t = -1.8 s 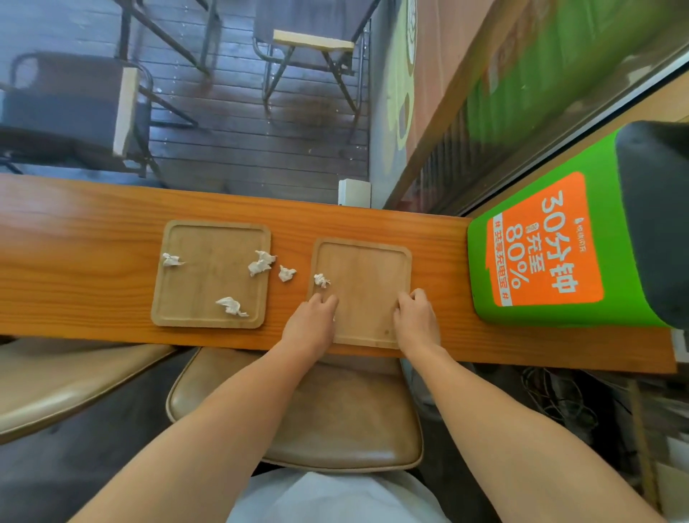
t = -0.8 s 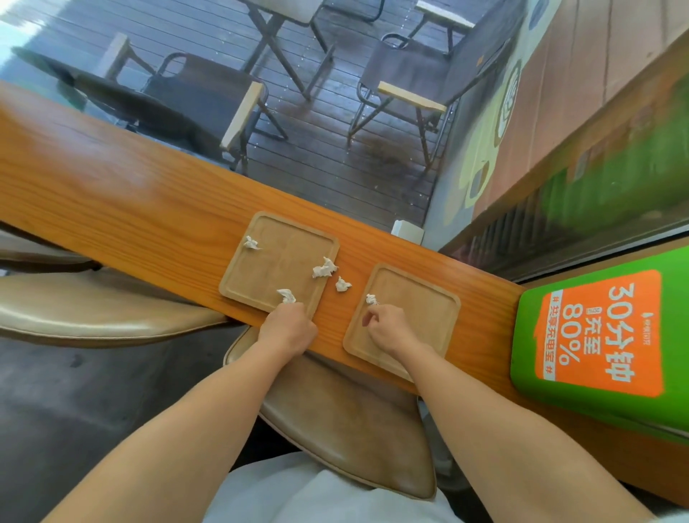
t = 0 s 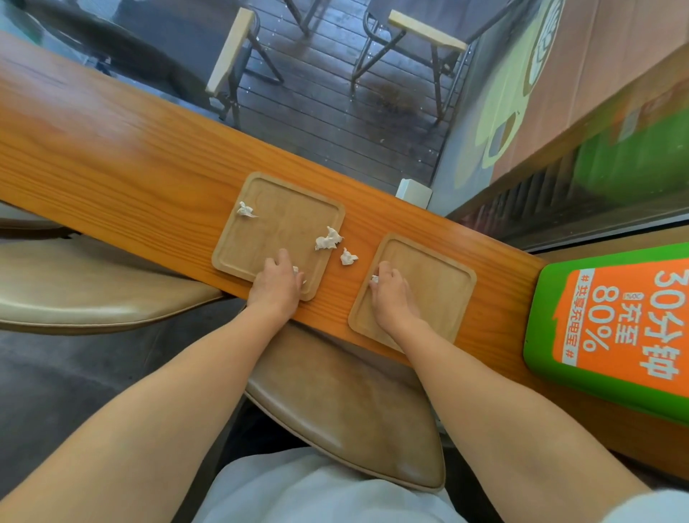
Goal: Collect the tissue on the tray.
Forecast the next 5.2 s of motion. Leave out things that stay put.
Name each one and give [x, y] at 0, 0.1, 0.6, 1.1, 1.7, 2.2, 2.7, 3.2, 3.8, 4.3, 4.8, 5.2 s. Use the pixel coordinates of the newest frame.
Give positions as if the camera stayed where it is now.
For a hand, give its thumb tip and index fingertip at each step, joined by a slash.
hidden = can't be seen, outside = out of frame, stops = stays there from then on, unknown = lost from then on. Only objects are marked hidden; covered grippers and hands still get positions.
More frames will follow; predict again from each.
long crumpled white tissue: [296, 272] [300, 271] [295, 272] [282, 260] hidden hidden hidden hidden hidden hidden hidden hidden
crumpled white tissue ball: [348, 257] [348, 257] [348, 257] [348, 257] [345, 257] [331, 262] [315, 268] [334, 280] [348, 256] [347, 253] hidden hidden
large crumpled white tissue: [328, 239] [328, 239] [328, 239] [328, 239] [328, 239] [323, 244] [322, 249] [339, 260] [400, 298] [435, 319] [436, 323] [435, 330]
left hand: [301, 271]/[287, 261] [303, 274]/[291, 268] [295, 278]/[291, 284] [284, 264]/[279, 277] [257, 218]/[258, 216] [252, 215]/[245, 205] [252, 224]/[241, 231] [280, 245]/[269, 252] [338, 269]/[335, 271] [357, 268]/[356, 256] [343, 263]/[341, 260] [345, 288]/[340, 278]
right hand: [375, 277]/[378, 274] [374, 279]/[378, 280] [371, 294]/[369, 299] [360, 278]/[348, 280] [331, 247]/[345, 231] [316, 243]/[329, 233] [320, 247]/[326, 258] [335, 263]/[339, 269] [398, 296]/[399, 298] [435, 322]/[431, 321] [437, 323]/[428, 324] [433, 328]/[428, 324]

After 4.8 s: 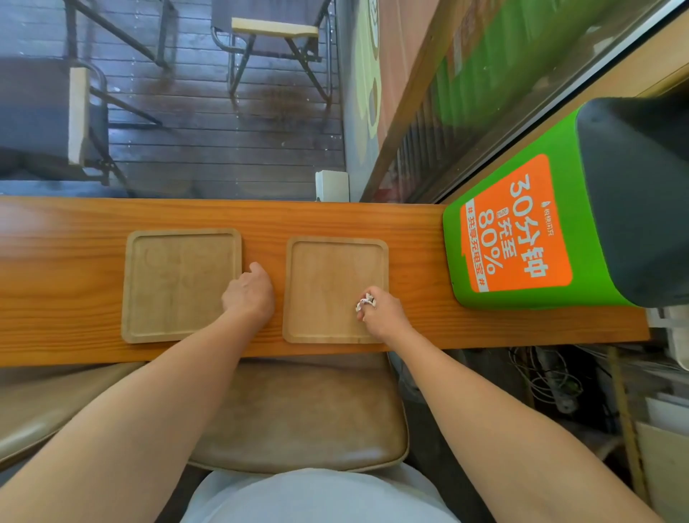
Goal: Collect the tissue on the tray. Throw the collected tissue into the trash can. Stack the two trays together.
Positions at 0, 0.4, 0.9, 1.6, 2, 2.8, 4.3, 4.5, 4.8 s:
large crumpled white tissue: [366, 302] [362, 311] [366, 363] hidden hidden hidden hidden hidden hidden
left hand: [258, 284]/[256, 281] [267, 307]/[261, 299] [271, 313]/[262, 322] [491, 446]/[478, 438] [460, 408]/[453, 404] [440, 360]/[435, 360] [302, 293]/[291, 287] [302, 290]/[282, 287] [295, 287]/[274, 306]
right hand: [366, 302]/[359, 306] [360, 310]/[353, 308] [362, 353]/[357, 372] [531, 473]/[521, 469] [478, 431]/[476, 427] [469, 395]/[468, 384] [391, 309]/[399, 299] [391, 307]/[397, 303] [373, 305]/[384, 309]

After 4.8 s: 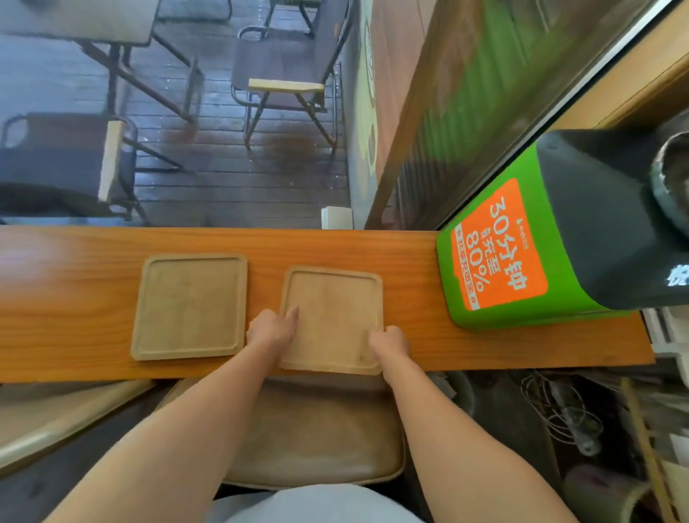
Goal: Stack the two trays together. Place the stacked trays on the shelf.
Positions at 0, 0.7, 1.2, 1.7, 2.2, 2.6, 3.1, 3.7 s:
square wooden tray: [332, 320] [200, 299] [204, 299] [206, 305] [208, 307] [218, 310] [293, 270] [482, 435]
square wooden tray: [191, 306] [191, 306] [191, 306] hidden hidden hidden hidden [472, 450]
left hand: [295, 307]/[275, 326] [135, 286]/[133, 309] [130, 311]/[133, 313] [124, 332]/[133, 321] [139, 315]/[137, 311] [141, 298]/[140, 317] [234, 239]/[231, 253] [495, 430]/[449, 413]
right hand: [370, 325]/[382, 330] [223, 295]/[253, 295] [233, 313]/[239, 309] [239, 328]/[254, 309] [232, 322]/[238, 317] [241, 302]/[266, 314] [321, 293]/[324, 301] outside/[516, 511]

